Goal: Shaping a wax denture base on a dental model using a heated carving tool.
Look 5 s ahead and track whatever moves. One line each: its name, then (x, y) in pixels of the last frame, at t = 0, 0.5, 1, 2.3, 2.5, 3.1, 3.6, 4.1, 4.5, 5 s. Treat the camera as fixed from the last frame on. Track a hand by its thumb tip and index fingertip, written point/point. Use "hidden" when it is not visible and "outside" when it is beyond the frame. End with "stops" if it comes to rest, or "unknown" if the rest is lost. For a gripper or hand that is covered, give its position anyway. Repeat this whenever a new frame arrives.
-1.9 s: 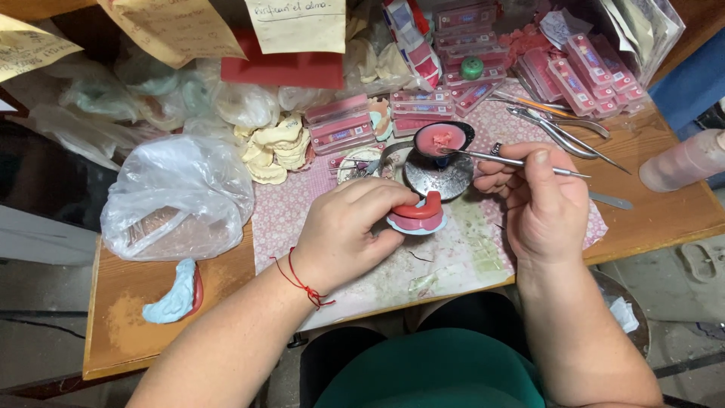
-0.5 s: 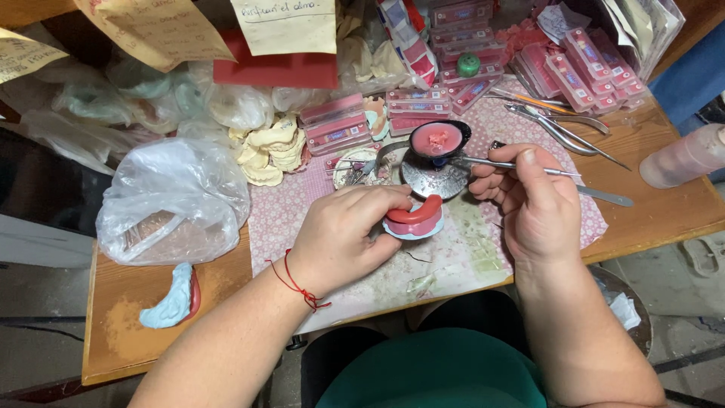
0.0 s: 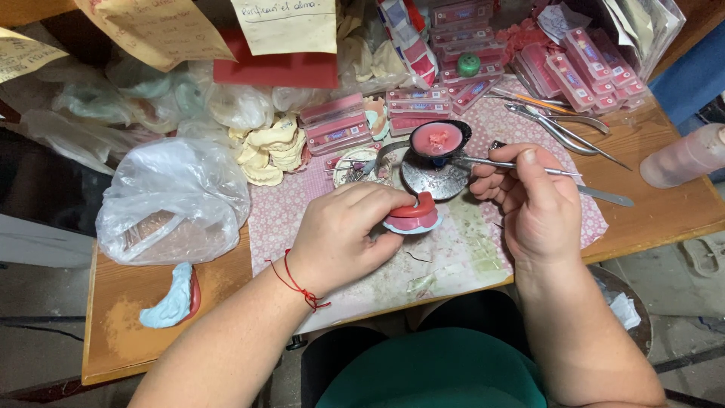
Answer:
metal wax carving tool: (512, 167) (513, 163) (512, 164) (491, 208) (502, 206) (519, 192) (511, 162) (517, 167) (511, 164) (510, 165)
right hand: (526, 154)/(496, 153) (530, 152)/(502, 153) (527, 152)/(501, 154) (499, 207)/(479, 205) (512, 203)/(495, 203) (535, 187)/(513, 186) (530, 150)/(505, 151) (531, 149)/(503, 158) (529, 150)/(497, 152) (529, 153)/(498, 155)

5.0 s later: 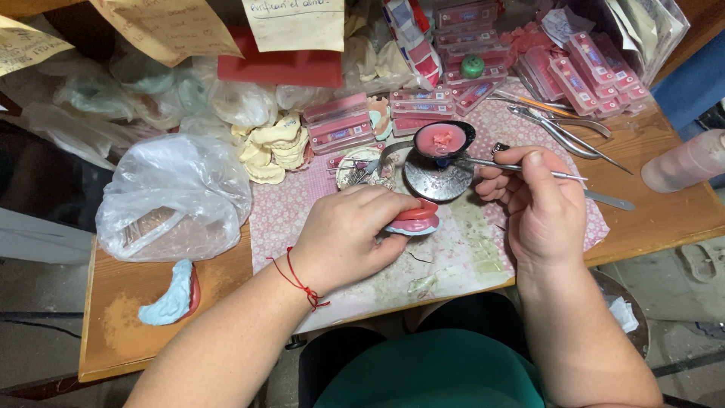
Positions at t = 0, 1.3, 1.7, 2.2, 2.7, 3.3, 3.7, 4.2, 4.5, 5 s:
metal wax carving tool: (514, 168) (513, 170) (519, 167) (516, 167) (514, 166) (497, 204) (499, 206) (538, 180) (523, 162) (514, 165)
right hand: (533, 157)/(501, 158) (530, 158)/(499, 158) (538, 159)/(511, 158) (529, 159)/(506, 157) (527, 154)/(504, 157) (514, 202)/(491, 198) (503, 206)/(491, 204) (543, 177)/(528, 170) (541, 151)/(512, 151) (527, 153)/(505, 154)

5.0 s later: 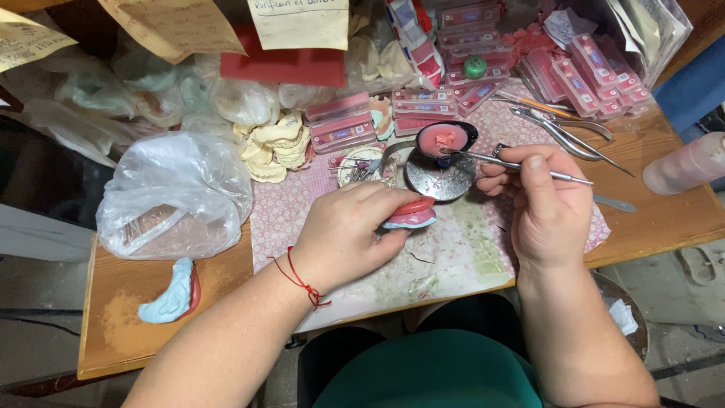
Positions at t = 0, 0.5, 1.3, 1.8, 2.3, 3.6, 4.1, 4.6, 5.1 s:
metal wax carving tool: (517, 167) (518, 186) (477, 221) (510, 208) (516, 198) (513, 167) (513, 169) (513, 169) (524, 166)
right hand: (530, 155)/(508, 156) (530, 179)/(501, 177) (482, 229)/(464, 221) (528, 206)/(501, 203) (538, 192)/(517, 189) (521, 156)/(499, 155) (518, 160)/(502, 159) (519, 160)/(502, 159) (538, 158)/(517, 157)

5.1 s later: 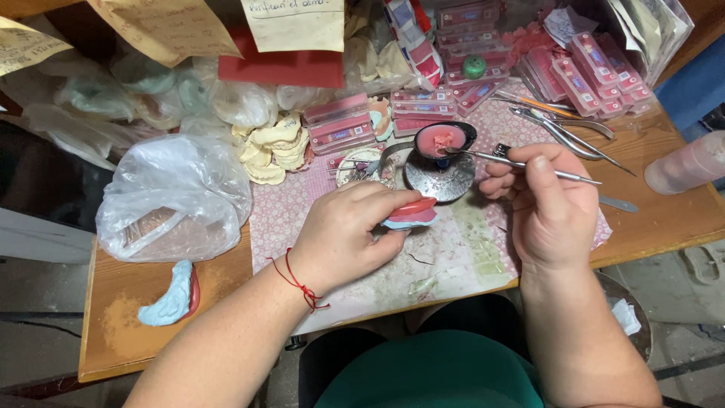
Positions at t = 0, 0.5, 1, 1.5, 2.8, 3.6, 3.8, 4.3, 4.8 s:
metal wax carving tool: (522, 167) (517, 167) (515, 167) (493, 209) (530, 188) (513, 167) (519, 184) (494, 216) (469, 226)
right hand: (536, 158)/(516, 157) (527, 158)/(510, 157) (524, 163)/(506, 157) (508, 210)/(486, 205) (540, 185)/(524, 183) (521, 160)/(506, 157) (528, 178)/(507, 175) (498, 216)/(483, 213) (478, 233)/(460, 226)

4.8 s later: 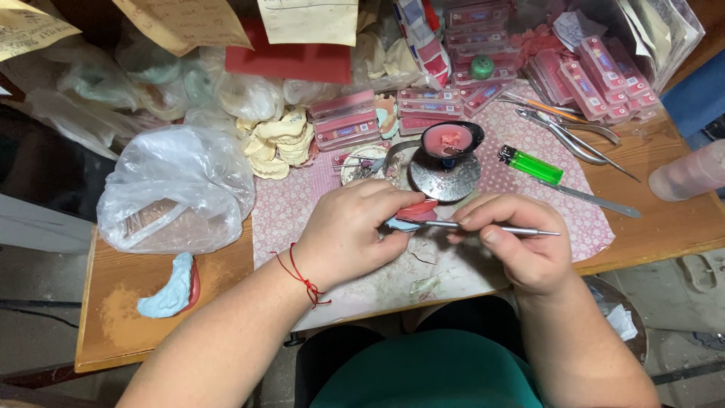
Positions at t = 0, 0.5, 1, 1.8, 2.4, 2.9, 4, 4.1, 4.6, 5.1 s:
blue dental model with red wax rim: (413, 214) (413, 214) (415, 213) (421, 215) (426, 234) (434, 236) (414, 198) (416, 200) (419, 210) (420, 212)
metal wax carving tool: (478, 227) (490, 225) (503, 210) (526, 201) (502, 230) (501, 235) (549, 160) (548, 161) (550, 168) (550, 173)
left hand: (404, 233)/(421, 199) (402, 234)/(423, 200) (401, 230)/(432, 201) (407, 231)/(422, 201) (415, 243)/(429, 221) (421, 251)/(434, 196) (405, 248)/(409, 156) (404, 247)/(410, 160) (406, 247)/(428, 176) (407, 246)/(432, 177)
right hand: (488, 234)/(468, 226) (498, 230)/(482, 224) (515, 206)/(497, 204) (544, 192)/(519, 193) (447, 256)/(482, 236) (448, 257)/(483, 254) (554, 155)/(543, 149) (548, 154)/(541, 150) (547, 162)/(534, 155) (547, 168)/(536, 158)

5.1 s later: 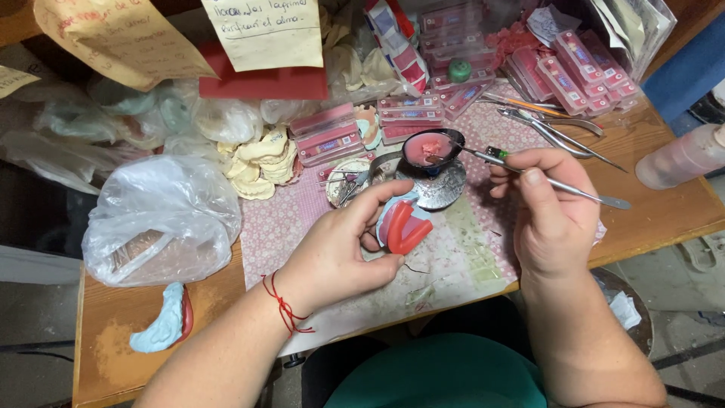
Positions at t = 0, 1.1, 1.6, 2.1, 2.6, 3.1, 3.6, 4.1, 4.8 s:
metal wax carving tool: (530, 175) (506, 173) (504, 172) (505, 171) (507, 171) (515, 169) (514, 173) (509, 198) (491, 211)
left hand: (393, 260)/(413, 187) (391, 259)/(409, 185) (386, 257)/(413, 189) (383, 254)/(405, 180) (384, 251)/(403, 175) (383, 252)/(404, 178) (383, 253)/(404, 179) (381, 253)/(408, 182) (380, 255)/(420, 198)
right hand: (526, 171)/(515, 160) (512, 162)/(487, 165) (510, 164)/(490, 165) (514, 160)/(496, 164) (515, 160)/(495, 163) (534, 160)/(512, 160) (522, 164)/(507, 164) (533, 190)/(510, 192) (495, 207)/(485, 210)

